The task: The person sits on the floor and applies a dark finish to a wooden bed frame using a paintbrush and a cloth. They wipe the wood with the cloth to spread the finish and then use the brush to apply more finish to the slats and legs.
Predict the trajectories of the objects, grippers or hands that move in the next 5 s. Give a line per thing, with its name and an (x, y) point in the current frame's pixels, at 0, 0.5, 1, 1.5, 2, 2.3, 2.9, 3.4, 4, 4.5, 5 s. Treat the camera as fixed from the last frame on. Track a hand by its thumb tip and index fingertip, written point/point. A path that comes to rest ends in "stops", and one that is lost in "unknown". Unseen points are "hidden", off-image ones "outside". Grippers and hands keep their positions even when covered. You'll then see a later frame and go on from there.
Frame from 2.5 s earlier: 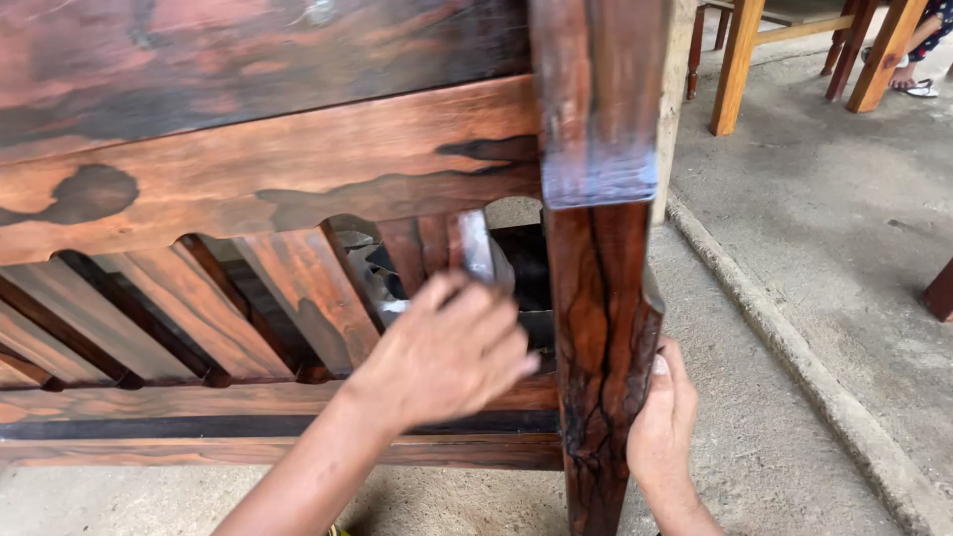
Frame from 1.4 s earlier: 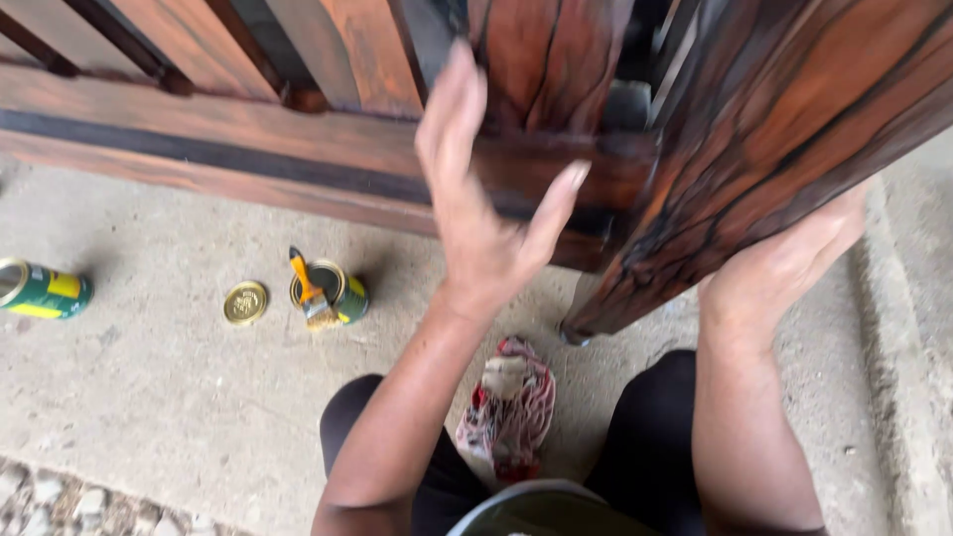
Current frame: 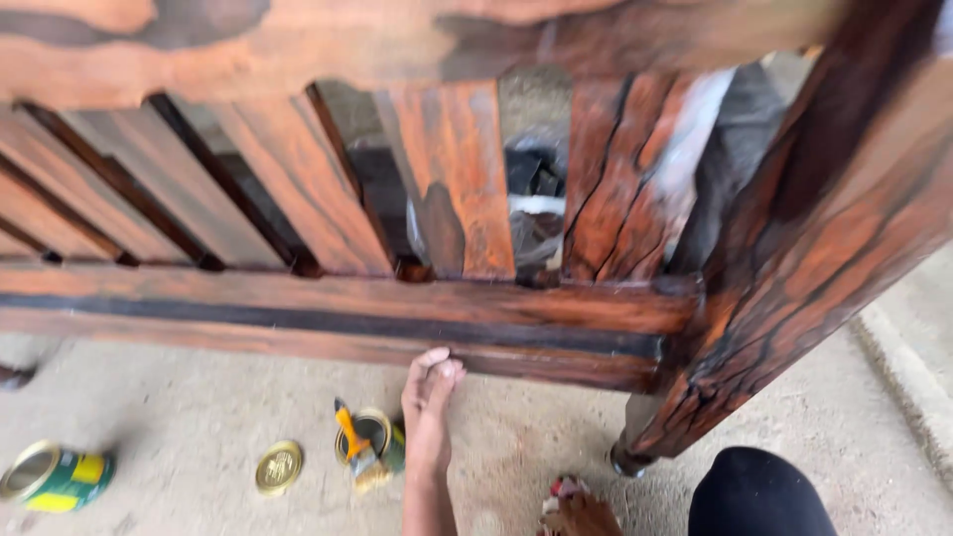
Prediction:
piece of reddish sandpaper with cream backing: hidden (564, 467) (668, 442) (675, 405) (836, 249) (769, 157) (803, 172) (789, 146) (787, 149) (779, 149) (777, 177)
left hand: (449, 371)/(444, 353) (466, 402)/(473, 379) (586, 395)/(589, 375) (592, 380)/(574, 393) (452, 373)/(437, 372) (397, 328)/(351, 322) (320, 204)/(267, 196) (336, 209)/(281, 202) stops
right hand: (543, 522)/(553, 474) (581, 472)/(574, 443) (640, 433)/(616, 390) (660, 383)/(630, 352) (701, 235)/(741, 178) (682, 170)/(720, 116) (698, 187)/(706, 133) (697, 172)/(701, 124) (693, 181)/(691, 139) (693, 177)/(691, 133) (686, 200)/(681, 159)

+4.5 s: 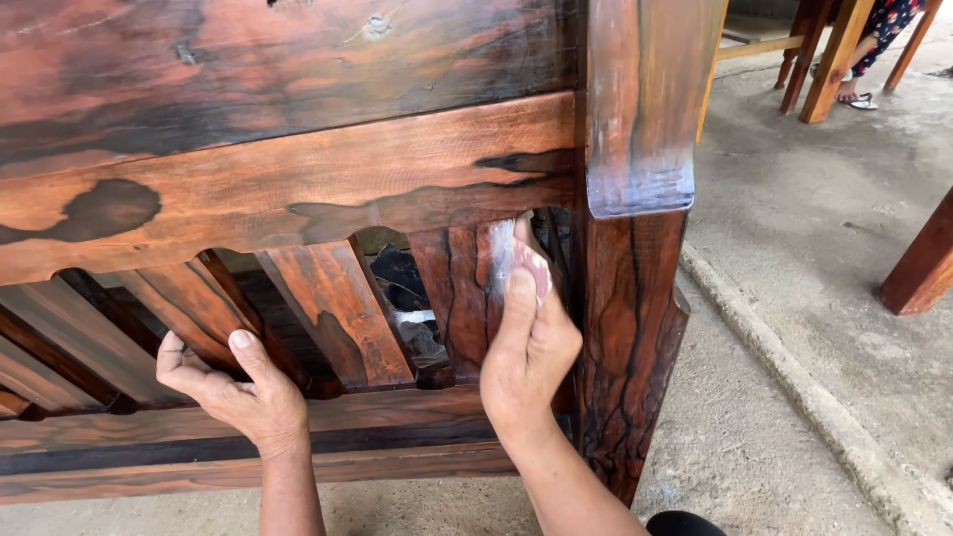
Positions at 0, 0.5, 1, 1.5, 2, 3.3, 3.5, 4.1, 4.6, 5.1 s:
piece of reddish sandpaper with cream backing: (532, 270) (535, 288) (531, 277) (528, 292) (539, 293) (511, 351) (522, 327) (520, 316) (523, 309) (528, 291)
left hand: (237, 333)/(181, 335) (238, 334)/(182, 337) (237, 336)/(178, 335) (236, 333)/(180, 335) (236, 330)/(176, 329) (516, 313)/(501, 303) (533, 293)/(513, 285) (532, 282)/(510, 290) (544, 271)/(508, 283) (530, 254)/(506, 283)
right hand: (522, 277)/(520, 241) (523, 295)/(519, 261) (519, 285)/(517, 250) (516, 286)/(522, 246) (528, 292)/(535, 248) (742, 412)/(723, 395) (712, 358)/(708, 331) (680, 361)/(663, 333) (686, 369)/(668, 335) (684, 361)/(664, 334)

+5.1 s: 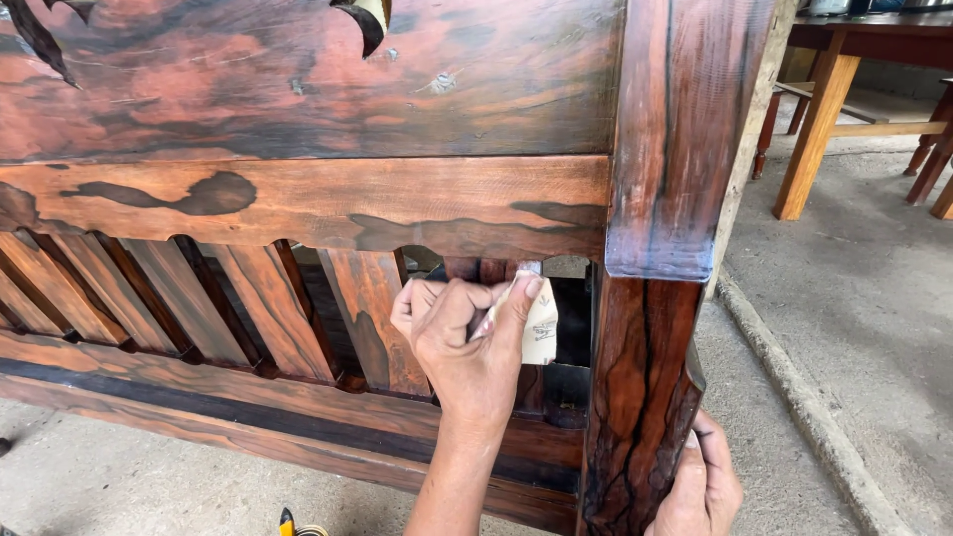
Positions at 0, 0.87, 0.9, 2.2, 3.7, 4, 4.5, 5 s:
piece of reddish sandpaper with cream backing: (529, 319) (529, 324) (528, 320) (540, 318) (519, 359) (518, 388) (536, 318) (532, 308)
left hand: (536, 287)/(511, 308) (534, 287)/(516, 314) (535, 283)/(516, 310) (538, 285)/(517, 317) (531, 334)/(507, 320) (525, 350)/(505, 348) (540, 286)/(525, 285) (532, 280)/(517, 285)
right hand: (690, 432)/(675, 401) (687, 433)/(670, 396) (685, 433)/(668, 396) (684, 437)/(661, 393) (680, 433)/(654, 401) (687, 436)/(662, 399) (690, 436)/(666, 398) (689, 442)/(665, 406)

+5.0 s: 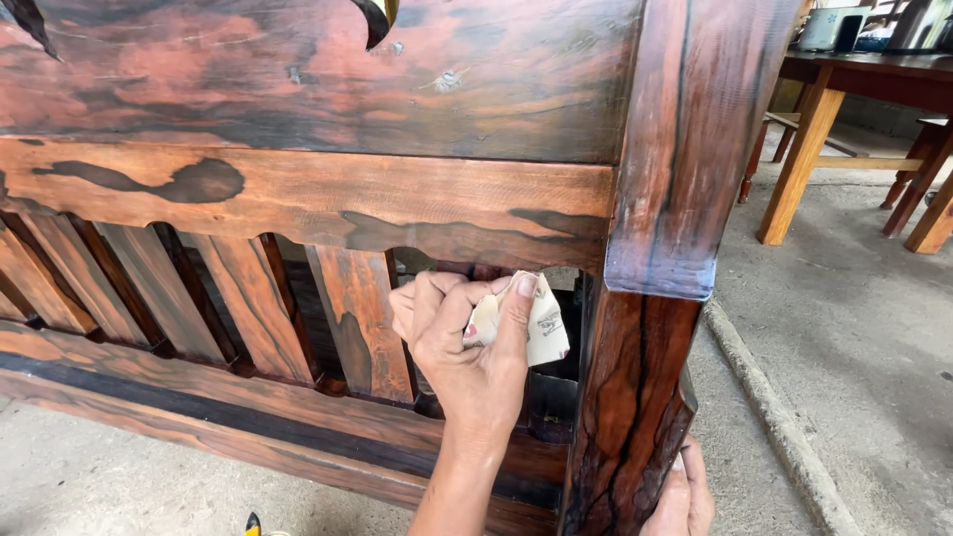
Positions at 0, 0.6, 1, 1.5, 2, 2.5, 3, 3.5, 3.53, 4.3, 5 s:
piece of reddish sandpaper with cream backing: (529, 319) (533, 330) (534, 322) (532, 345) (530, 336) (536, 344) (537, 337) (537, 337) (535, 346) (510, 337) (513, 323)
left hand: (530, 290)/(514, 294) (532, 289)/(514, 314) (535, 287)/(515, 302) (526, 301)/(506, 318) (525, 294)/(507, 308) (529, 295)/(510, 308) (529, 286)/(509, 302) (535, 301)/(515, 317) (533, 309)/(513, 324) (523, 298)/(505, 307) (524, 284)/(504, 292)

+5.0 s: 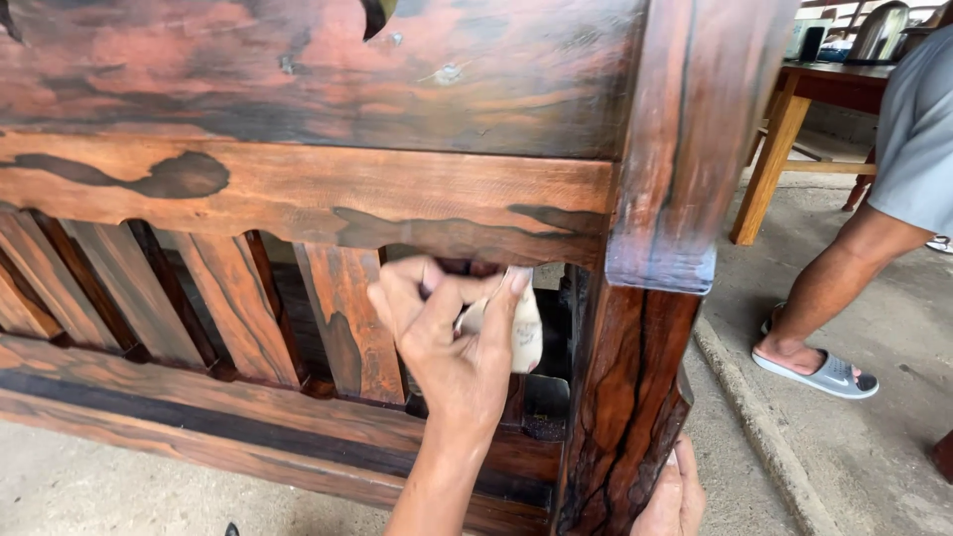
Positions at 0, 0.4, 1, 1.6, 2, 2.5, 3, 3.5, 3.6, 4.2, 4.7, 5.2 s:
piece of reddish sandpaper with cream backing: (514, 322) (515, 323) (501, 388) (496, 349) (501, 363) (494, 357) (507, 359) (501, 350) (507, 351) (501, 365) (511, 374) (494, 362)
left hand: (525, 282)/(504, 290) (526, 283)/(505, 292) (507, 354)/(494, 345) (510, 326)/(496, 321) (509, 329)/(493, 322) (508, 327)/(493, 321) (510, 326)/(496, 322) (516, 322)/(500, 318) (514, 323)/(499, 317) (516, 335)/(503, 331) (511, 339)/(497, 333) (509, 329)/(491, 325)

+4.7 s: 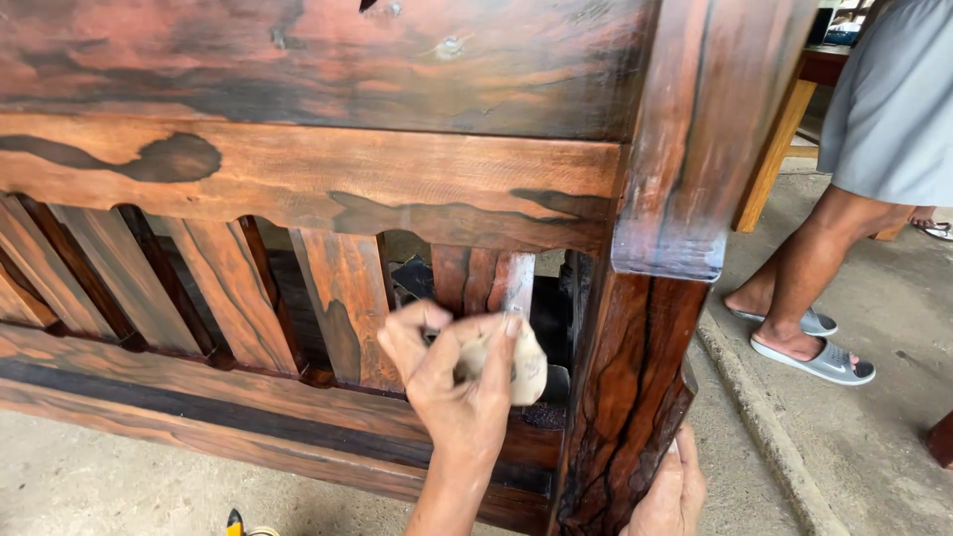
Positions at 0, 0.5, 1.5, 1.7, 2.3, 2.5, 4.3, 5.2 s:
piece of reddish sandpaper with cream backing: (514, 359) (497, 347) (501, 359) (523, 314) (527, 311) (527, 333) (316, 490) (333, 498)
left hand: (514, 324)/(500, 319) (512, 314)/(494, 310) (509, 319)/(494, 315) (526, 284)/(513, 277) (536, 272)/(518, 267) (529, 302)/(514, 295) (285, 457)/(294, 453) (308, 463)/(317, 455)
right hand: (677, 443)/(662, 395) (675, 443)/(656, 396) (676, 439)/(653, 400) (678, 439)/(652, 403) (676, 443)/(653, 405) (680, 443)/(658, 404) (659, 430)/(637, 417) (654, 435)/(636, 414)

